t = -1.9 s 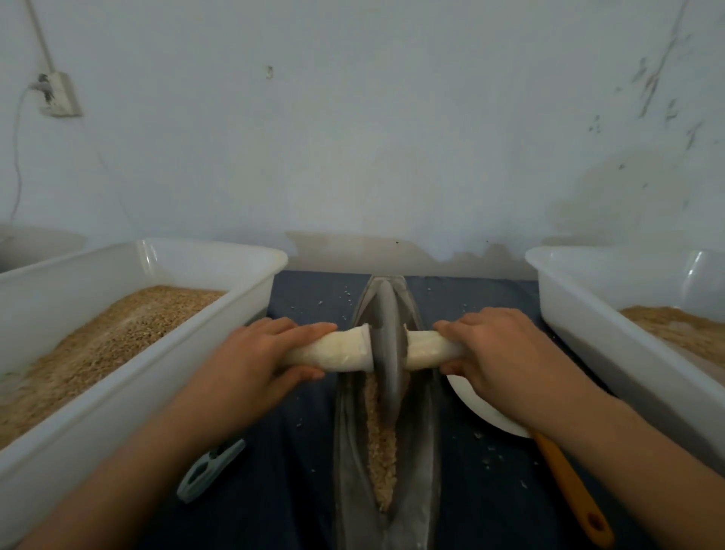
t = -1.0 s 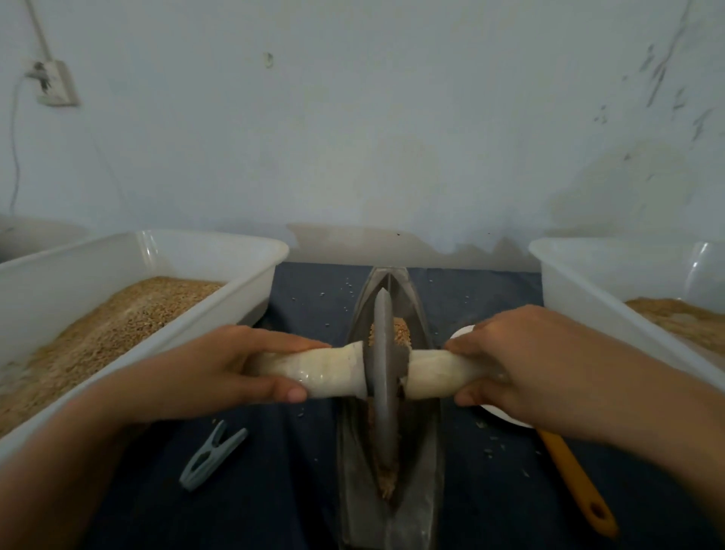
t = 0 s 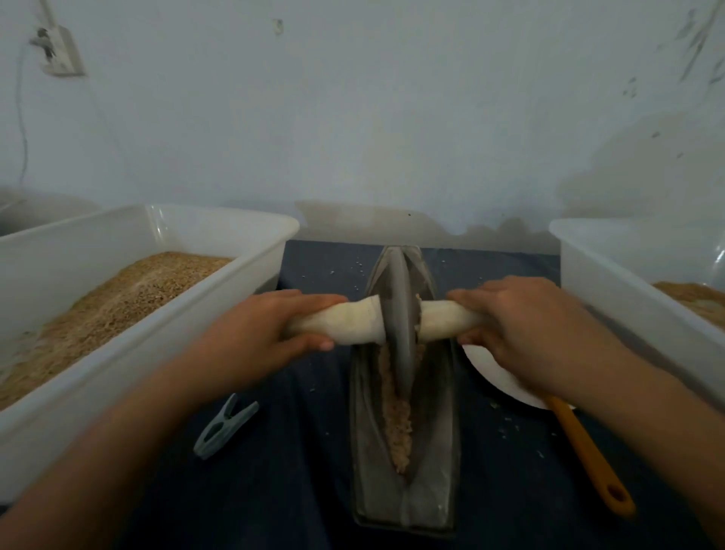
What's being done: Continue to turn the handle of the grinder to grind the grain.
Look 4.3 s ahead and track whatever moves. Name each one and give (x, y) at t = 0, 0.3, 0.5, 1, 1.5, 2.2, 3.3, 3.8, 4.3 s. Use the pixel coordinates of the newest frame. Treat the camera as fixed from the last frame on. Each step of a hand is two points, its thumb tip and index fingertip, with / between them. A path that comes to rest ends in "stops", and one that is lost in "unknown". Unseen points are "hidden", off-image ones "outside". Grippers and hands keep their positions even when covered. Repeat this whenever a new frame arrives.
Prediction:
metal grinding wheel with white-wrapped handles: (401, 321) (404, 332) (404, 352) (404, 328) (403, 309) (398, 315) (405, 349) (404, 314) (396, 324)
left hand: (338, 341)/(358, 293) (332, 355)/(358, 303) (321, 374)/(361, 323) (332, 351)/(357, 297) (338, 331)/(354, 276) (339, 339)/(355, 286) (321, 369)/(360, 317) (339, 336)/(360, 283) (333, 354)/(356, 306)
right hand: (440, 320)/(425, 285) (445, 342)/(434, 312) (455, 369)/(457, 343) (443, 337)/(433, 305) (441, 309)/(430, 261) (442, 316)/(427, 270) (455, 364)/(459, 340) (444, 316)/(433, 281) (438, 322)/(421, 279)

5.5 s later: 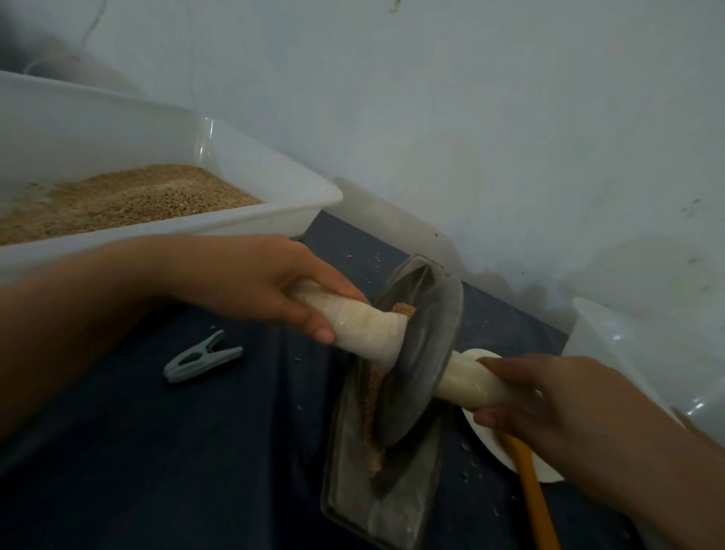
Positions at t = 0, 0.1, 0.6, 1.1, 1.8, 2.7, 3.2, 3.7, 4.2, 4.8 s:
metal grinding wheel with white-wrapped handles: (421, 357) (424, 345) (416, 350) (421, 327) (422, 325) (419, 345) (421, 321) (416, 347) (417, 362) (417, 351)
left hand: (338, 339)/(387, 307) (349, 333)/(390, 298) (333, 337)/(379, 309) (349, 316)/(385, 277) (351, 317)/(385, 275) (342, 333)/(383, 302) (352, 310)/(383, 265) (340, 336)/(381, 304) (328, 347)/(377, 318) (340, 344)/(386, 299)
right hand: (457, 389)/(448, 342) (455, 372)/(446, 327) (453, 379)/(444, 333) (456, 357)/(458, 310) (458, 353)/(463, 303) (450, 371)/(442, 329) (462, 359)/(470, 311) (455, 374)/(444, 330) (460, 397)/(456, 359) (454, 382)/(455, 352)

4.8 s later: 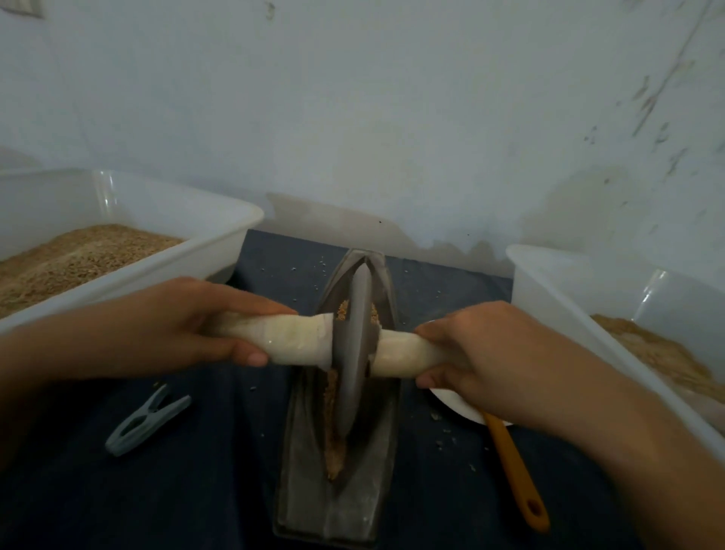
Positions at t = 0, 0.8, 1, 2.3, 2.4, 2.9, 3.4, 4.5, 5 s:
metal grinding wheel with white-wrapped handles: (355, 347) (352, 360) (354, 327) (355, 350) (356, 334) (351, 356) (358, 321) (348, 350) (351, 354)
left hand: (271, 365)/(310, 308) (248, 375)/(297, 321) (276, 352)/(314, 297) (258, 370)/(307, 311) (284, 350)/(314, 299) (245, 373)/(298, 312) (287, 339)/(313, 284) (267, 357)/(305, 331) (267, 369)/(308, 325)
right hand: (399, 364)/(397, 335) (403, 383)/(391, 340) (393, 335)/(383, 294) (400, 368)/(392, 331) (398, 342)/(388, 308) (404, 380)/(404, 354) (398, 328)/(389, 287) (397, 362)/(386, 334) (399, 376)/(401, 348)

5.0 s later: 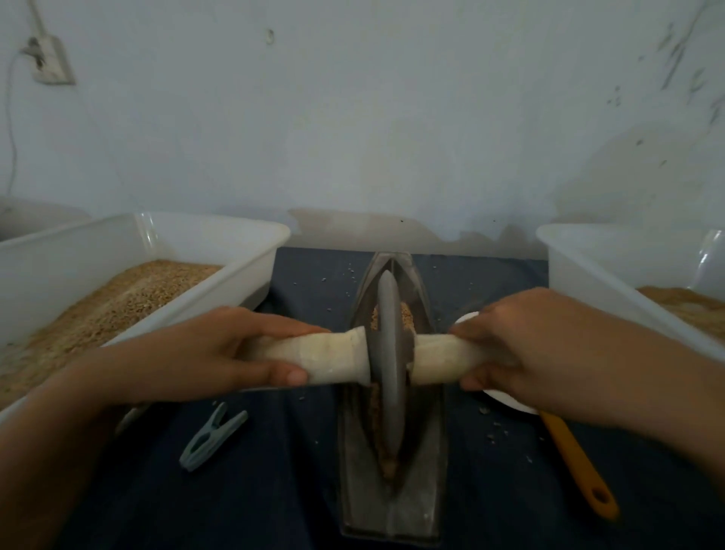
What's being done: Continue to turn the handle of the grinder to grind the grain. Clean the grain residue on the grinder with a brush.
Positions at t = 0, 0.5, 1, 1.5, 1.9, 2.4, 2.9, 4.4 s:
metal grinding wheel with white-wrapped handles: (391, 357) (393, 314) (388, 337) (387, 310) stops
orange-handled brush: (551, 421) (551, 421) (551, 421) (551, 421) (538, 413) (501, 333) (487, 315) (440, 329)
left hand: (314, 380)/(346, 334) (328, 336)/(344, 280) (316, 360)/(344, 320) (324, 336)/(341, 301) stops
right hand: (441, 374)/(440, 346) (434, 316)/(424, 266) (435, 339)/(418, 299) (547, 382)/(524, 375) (535, 413)/(494, 400) (467, 331)/(478, 350) (454, 265)/(465, 276) (430, 273)/(432, 296)

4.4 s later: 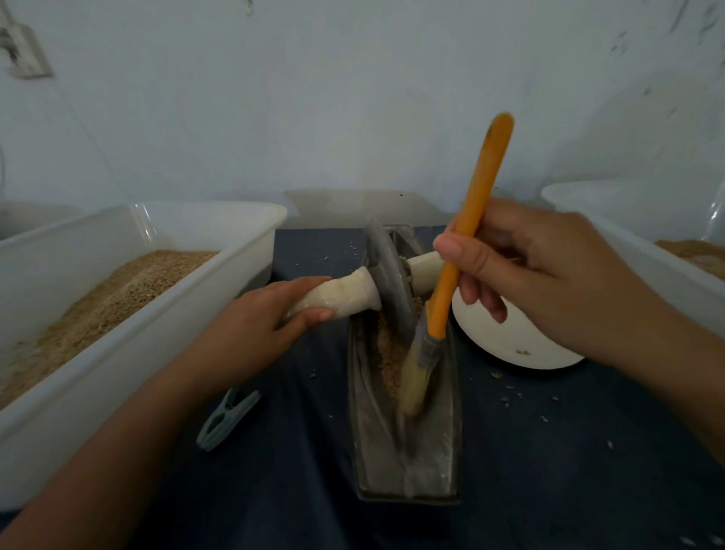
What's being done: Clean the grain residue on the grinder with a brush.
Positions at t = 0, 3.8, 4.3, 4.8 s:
metal grinding wheel with white-wrapped handles: (391, 284) (376, 339) stops
orange-handled brush: (451, 274) hidden (531, 260) (519, 343)
left hand: (328, 310)/(341, 272) (304, 395)/(344, 321) (306, 391)/(344, 323) (303, 399)/(347, 319)

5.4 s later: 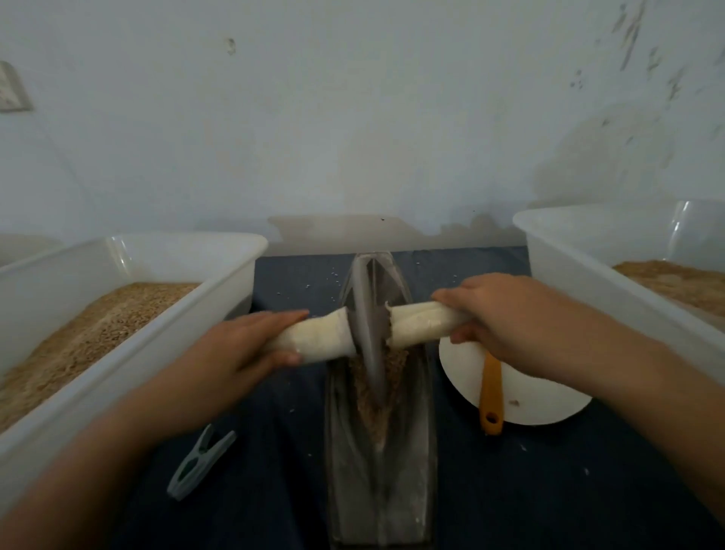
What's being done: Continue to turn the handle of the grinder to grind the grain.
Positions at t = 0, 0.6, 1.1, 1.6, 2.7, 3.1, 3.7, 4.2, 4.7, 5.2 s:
metal grinding wheel with white-wrapped handles: (369, 330) (378, 366) (377, 332) (373, 318) (366, 368) (380, 319) (376, 323) (378, 357) (376, 354) (375, 325)
left hand: (299, 359)/(321, 311) (287, 379)/(323, 344) (317, 360)/(328, 316) (311, 343)/(318, 298) (287, 392)/(320, 353) (310, 350)/(319, 302) (310, 348)/(320, 301) (304, 382)/(329, 327) (307, 386)/(323, 327) (312, 352)/(324, 298)
right hand: (439, 321)/(417, 291) (441, 389)/(466, 370) (420, 336)/(418, 308) (426, 312)/(411, 282) (426, 373)/(437, 348) (424, 321)/(416, 292) (423, 323)/(413, 299) (432, 365)/(437, 346) (431, 364)/(444, 350) (421, 322)/(417, 300)

